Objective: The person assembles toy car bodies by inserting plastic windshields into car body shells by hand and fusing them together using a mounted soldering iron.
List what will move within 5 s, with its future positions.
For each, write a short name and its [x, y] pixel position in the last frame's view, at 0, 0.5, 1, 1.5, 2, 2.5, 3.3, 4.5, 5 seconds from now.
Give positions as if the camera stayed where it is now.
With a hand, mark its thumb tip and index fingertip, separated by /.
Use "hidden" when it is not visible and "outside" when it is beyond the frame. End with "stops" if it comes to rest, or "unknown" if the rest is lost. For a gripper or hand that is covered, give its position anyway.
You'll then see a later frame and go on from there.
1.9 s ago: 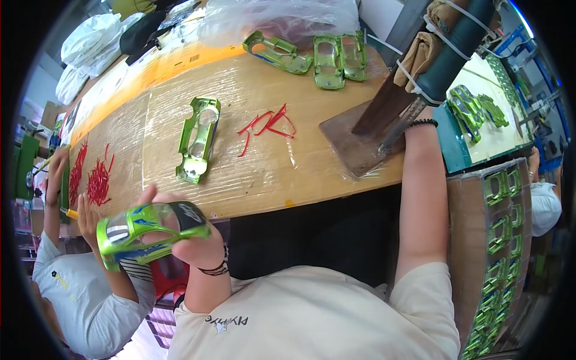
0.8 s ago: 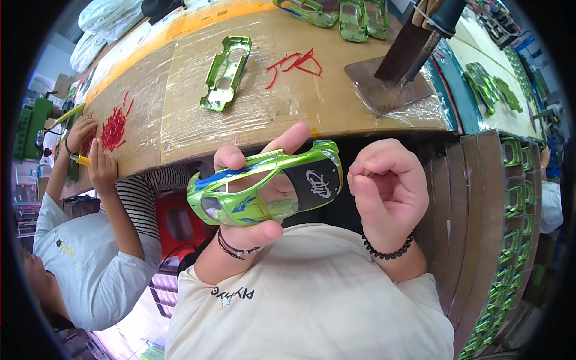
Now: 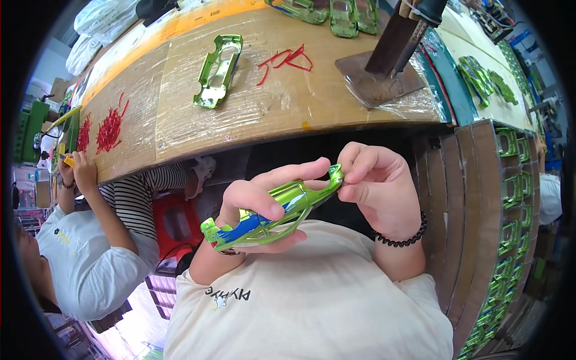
green toy car body shell: [273, 209] [280, 211] [287, 216] [287, 213] [292, 212] [326, 200] [313, 202] [311, 189] [311, 190]
left hand: [303, 243]/[276, 212] [311, 235]/[284, 214] [323, 236]/[288, 221] [329, 225]/[288, 223] [308, 214]/[300, 221] [306, 192]/[304, 165] [304, 193]/[304, 195] [296, 171]/[297, 169] [297, 171]/[299, 169]
right hand: [340, 194]/[352, 182] [341, 191]/[352, 181] [334, 193]/[348, 181] [353, 179]/[352, 163] [341, 170]/[315, 161] [332, 195]/[334, 180] [440, 101]/[446, 92] [439, 53]/[441, 57] [441, 54]/[441, 56]

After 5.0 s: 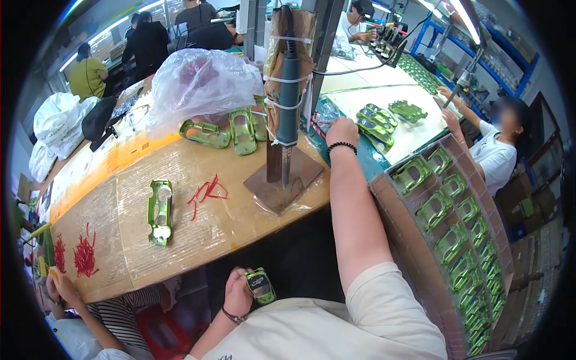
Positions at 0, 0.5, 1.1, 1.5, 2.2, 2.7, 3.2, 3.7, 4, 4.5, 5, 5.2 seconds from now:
left hand: [244, 276]/[245, 273] [246, 275]/[246, 273] [248, 273]/[250, 271] [244, 275]/[247, 273] [261, 282]/[266, 281] [261, 282]/[266, 280] [260, 279]/[265, 278] [257, 275]/[263, 275] [258, 275]/[264, 274] [256, 273]/[263, 274] [258, 277]/[264, 277] [259, 277]/[264, 277]
right hand: [335, 124]/[337, 125] [337, 127]/[338, 126] [337, 127]/[342, 126] [347, 155]/[348, 154] [274, 275]/[274, 272] [274, 274]/[274, 273] [272, 276]/[275, 274] [270, 274]/[269, 271] [274, 278]/[273, 274] [272, 277]/[270, 273] [274, 271]/[273, 270] [274, 272]/[275, 270]

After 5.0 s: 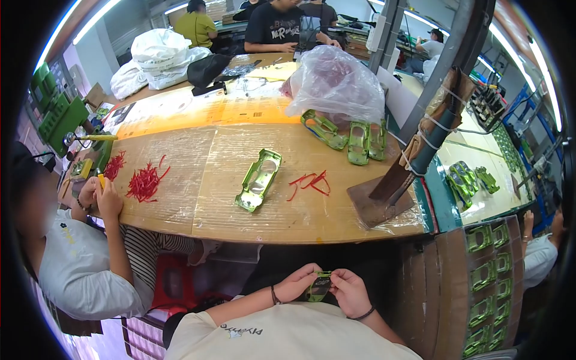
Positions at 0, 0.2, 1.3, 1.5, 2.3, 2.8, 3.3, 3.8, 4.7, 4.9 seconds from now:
green toy car body shell: [320, 285] [319, 286] [323, 291] [335, 287] [346, 264] [357, 269] [377, 240] [386, 233] [394, 231] [396, 230]
left hand: [316, 276]/[322, 277] [316, 276]/[321, 278] [320, 280]/[321, 284] [330, 274]/[333, 280] [339, 274]/[348, 263] [351, 292]/[364, 265] [358, 277]/[355, 243] [369, 269]/[364, 243] [381, 259]/[379, 233] [386, 255]/[381, 228]
right hand: [334, 276]/[334, 275] [333, 277]/[335, 276] [336, 290]/[338, 284] [350, 289]/[351, 278] [329, 289]/[344, 263] [346, 290]/[380, 246] [396, 248]/[395, 216] [412, 238]/[397, 208] [416, 231]/[397, 212] [419, 229]/[400, 210]

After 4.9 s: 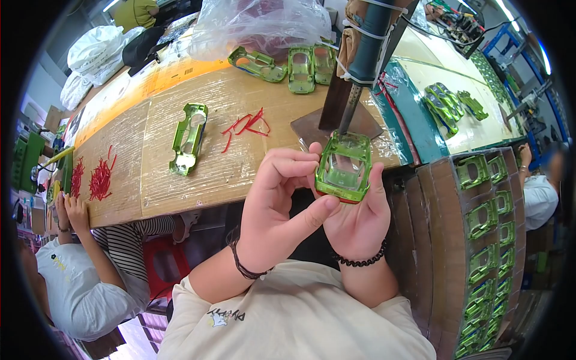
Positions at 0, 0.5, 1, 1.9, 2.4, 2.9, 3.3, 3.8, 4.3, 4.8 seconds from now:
green toy car body shell: [345, 166] [331, 165] [333, 165] [332, 161] [350, 179] [436, 95] [432, 105] hidden hidden hidden
left hand: [332, 205]/[316, 166] [328, 204]/[310, 169] [327, 211]/[310, 178] [326, 206]/[311, 170] [294, 222]/[293, 202] [177, 197]/[173, 192] [81, 274]/[46, 238] unknown
right hand: [382, 163]/[351, 139] [367, 160]/[327, 140] [374, 160]/[327, 136] [375, 158]/[326, 133] [368, 189]/[376, 155] [405, 106]/[432, 84] [415, 113]/[420, 100] [418, 113]/[416, 102] [406, 110]/[413, 106] [398, 112]/[414, 108]

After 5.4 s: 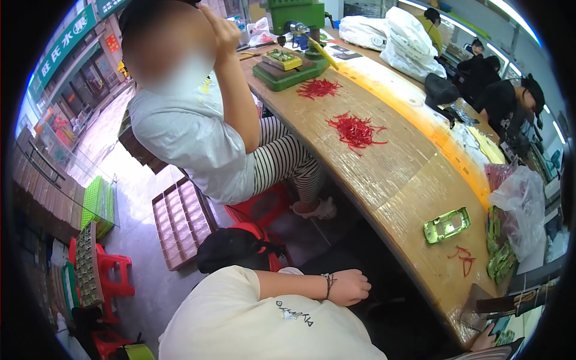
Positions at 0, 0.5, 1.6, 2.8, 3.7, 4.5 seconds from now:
green toy car body shell: [446, 225] [446, 225] [446, 225] [446, 225] [445, 223] [403, 296]
left hand: [359, 300]/[358, 298] [370, 275]/[397, 286] outside [392, 211]/[404, 201] [435, 247]/[430, 241] [419, 287]/[409, 293]
right hand: [492, 326]/[494, 334] [492, 327]/[493, 333] [486, 338]/[498, 343] [430, 330]/[432, 326] [446, 290]/[452, 283] [412, 313]/[456, 292]

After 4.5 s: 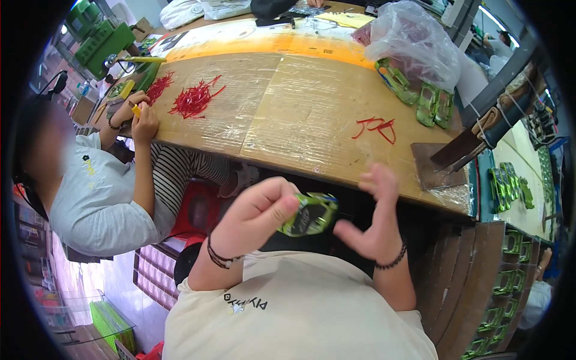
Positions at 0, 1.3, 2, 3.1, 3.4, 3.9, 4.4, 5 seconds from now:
green toy car body shell: [306, 214] [334, 258] [338, 266] [330, 259] [328, 260] [327, 262] [328, 261] [326, 256]
left hand: [295, 199]/[293, 211] [349, 249]/[355, 244] [361, 258]/[367, 256] [343, 243]/[346, 239] [343, 244]/[347, 241] [343, 248]/[346, 237] [341, 247]/[346, 240] [334, 235]/[343, 233]
right hand: [337, 224]/[371, 171] [471, 140]/[466, 135] [469, 144]/[469, 141] [344, 235]/[340, 235] [344, 237]/[342, 235] [344, 242]/[346, 235] [343, 236]/[346, 232] [347, 233]/[349, 227]

